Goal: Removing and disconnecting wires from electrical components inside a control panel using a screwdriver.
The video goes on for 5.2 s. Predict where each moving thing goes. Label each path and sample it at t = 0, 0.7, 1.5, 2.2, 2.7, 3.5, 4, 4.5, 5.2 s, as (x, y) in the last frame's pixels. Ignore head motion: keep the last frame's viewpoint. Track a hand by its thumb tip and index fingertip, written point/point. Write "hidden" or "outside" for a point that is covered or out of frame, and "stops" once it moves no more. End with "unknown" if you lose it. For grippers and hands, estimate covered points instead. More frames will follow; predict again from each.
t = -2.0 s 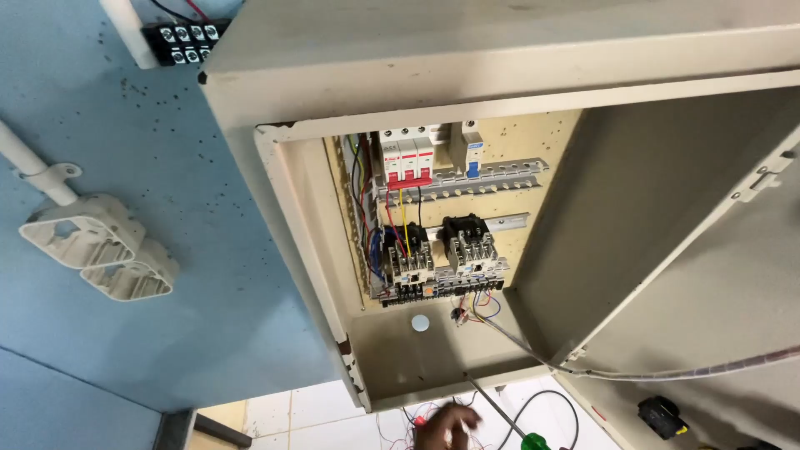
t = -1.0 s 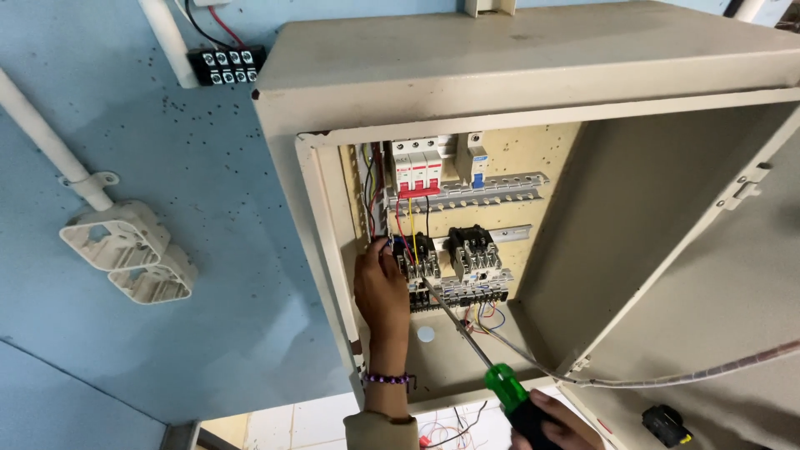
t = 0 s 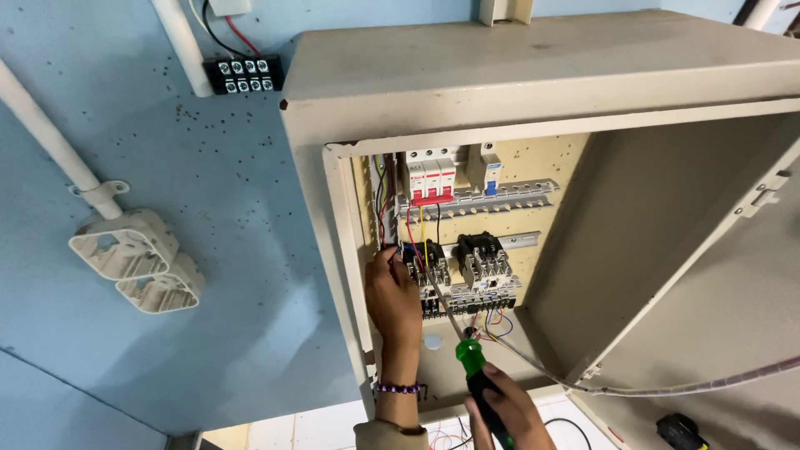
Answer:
screwdriver with green and black handle: (464, 342) (451, 344) (455, 336) (451, 336) (456, 334) (458, 339) (446, 343) (459, 340) (469, 336)
right hand: (474, 402)/(487, 367) (465, 402)/(447, 400) (478, 399)/(454, 381) (453, 390)/(453, 397) (431, 414)/(479, 359) (457, 385)/(488, 356) (441, 394)/(438, 389) (494, 416)/(451, 407) (477, 379)/(471, 372)

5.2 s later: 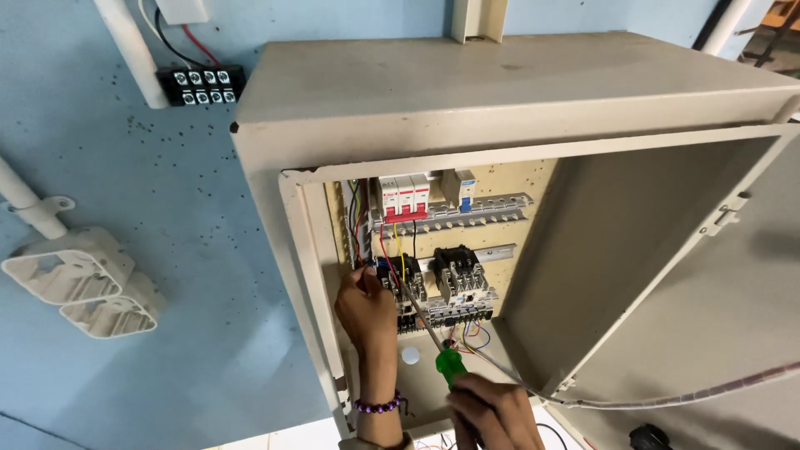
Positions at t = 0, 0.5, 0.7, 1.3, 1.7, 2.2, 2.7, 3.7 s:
bunch of blue wires: (375, 265) (372, 267) (373, 267) (373, 267) (373, 264) (373, 261) (373, 257) (370, 290)
left hand: (367, 274)/(370, 268) (368, 278)/(368, 272) (372, 278)/(372, 273) (369, 278)/(369, 270) (384, 285)/(381, 248) (376, 291)/(393, 266) (379, 270)/(384, 258) (371, 307)/(369, 302)
right hand: (453, 398)/(447, 391) (418, 426)/(450, 388) (442, 414)/(432, 407) (466, 400)/(441, 405) (461, 394)/(444, 401) (464, 394)/(453, 404) (460, 397)/(449, 401) (471, 396)/(456, 405)

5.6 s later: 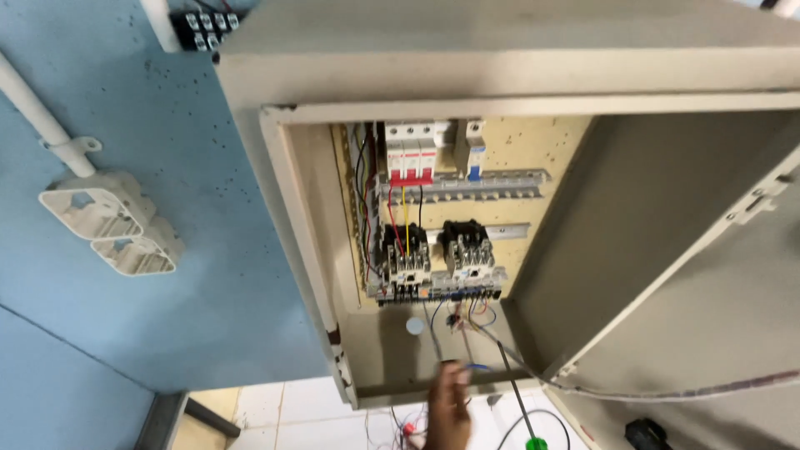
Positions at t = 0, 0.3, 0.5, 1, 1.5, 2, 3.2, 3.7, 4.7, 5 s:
screwdriver with green and black handle: hidden hidden hidden (506, 419) (452, 370) (447, 365) (444, 369) (435, 371) (442, 365) (467, 385)
bunch of blue wires: (445, 360) (444, 336) (432, 362) (421, 376) (402, 348) (401, 342) (399, 338) (407, 346) (443, 394) (422, 390)
left hand: (460, 377)/(467, 367) (457, 348)/(466, 351) (451, 380)/(454, 371) (435, 390)/(441, 387) (391, 366)/(398, 359) (389, 356)/(397, 348) (390, 354)/(400, 346) (392, 363)/(404, 358) (467, 420)/(472, 396) (416, 406)/(425, 403)

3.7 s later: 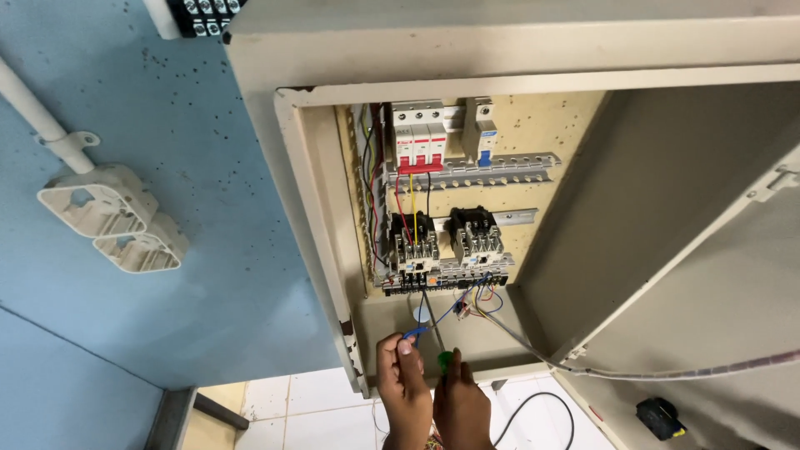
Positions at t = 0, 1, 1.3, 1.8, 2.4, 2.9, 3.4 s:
screwdriver with green and black handle: (445, 355) (453, 348) (478, 368) (512, 356) (507, 353) stops
bunch of blue wires: (419, 330) (456, 377) (434, 374) (434, 379) (433, 377) (432, 374) (435, 370)
left hand: (404, 348)/(416, 343) (481, 401)/(484, 377) (429, 390)/(437, 386) (420, 397)/(429, 398) (425, 394)/(427, 393) (429, 392)/(430, 387) (430, 391)/(433, 388)
right hand: (443, 379)/(456, 349) (457, 378)/(449, 344) (477, 392)/(485, 363) (508, 376)/(522, 355) (504, 371)/(517, 349) (500, 370)/(512, 347) (506, 367)/(515, 347)

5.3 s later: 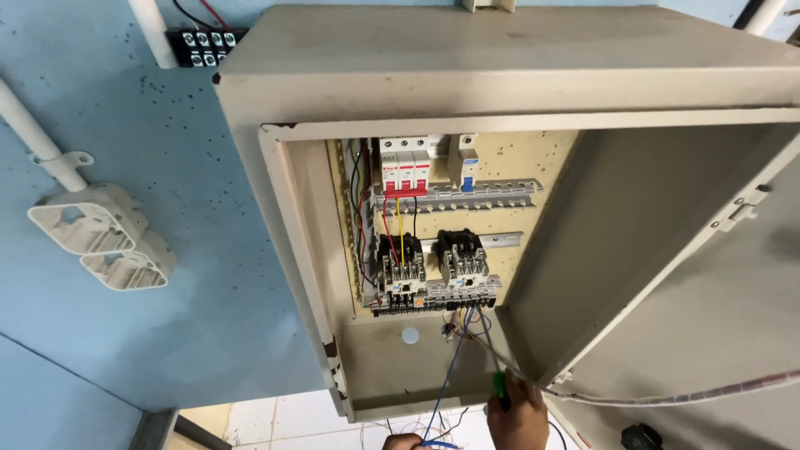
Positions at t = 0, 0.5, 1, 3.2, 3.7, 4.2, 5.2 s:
screwdriver with green and black handle: (499, 375) (498, 378) (473, 448) hidden hidden (469, 380) (452, 375)
right hand: (497, 398)/(506, 368) (491, 392)/(505, 367) outside/(475, 438) unknown

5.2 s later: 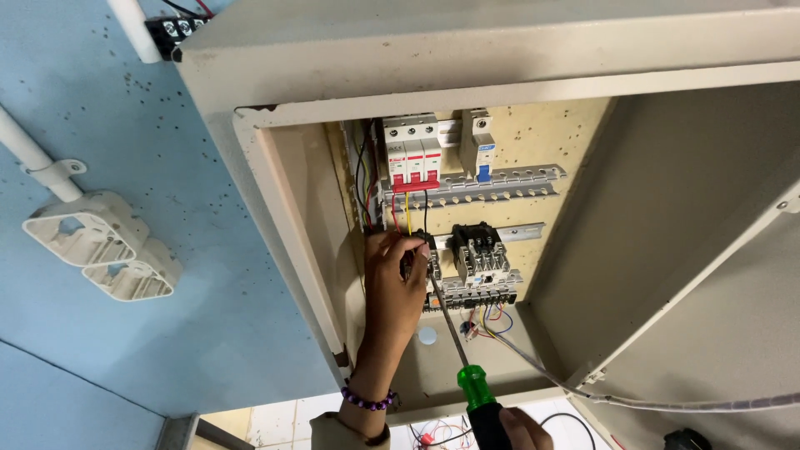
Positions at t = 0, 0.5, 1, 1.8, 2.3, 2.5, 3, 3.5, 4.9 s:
screwdriver with green and black handle: (468, 369) (468, 363) (467, 364) (463, 361) (459, 364) (458, 365) (459, 365) (461, 372) (444, 371)
left hand: (425, 251)/(424, 245) (429, 250)/(428, 245) (431, 251)/(429, 248) (424, 251)/(423, 249) (409, 250)/(412, 245) stops
right hand: (490, 424)/(494, 414) (495, 406)/(493, 411) (480, 415)/(497, 408) (451, 436)/(478, 405) unknown

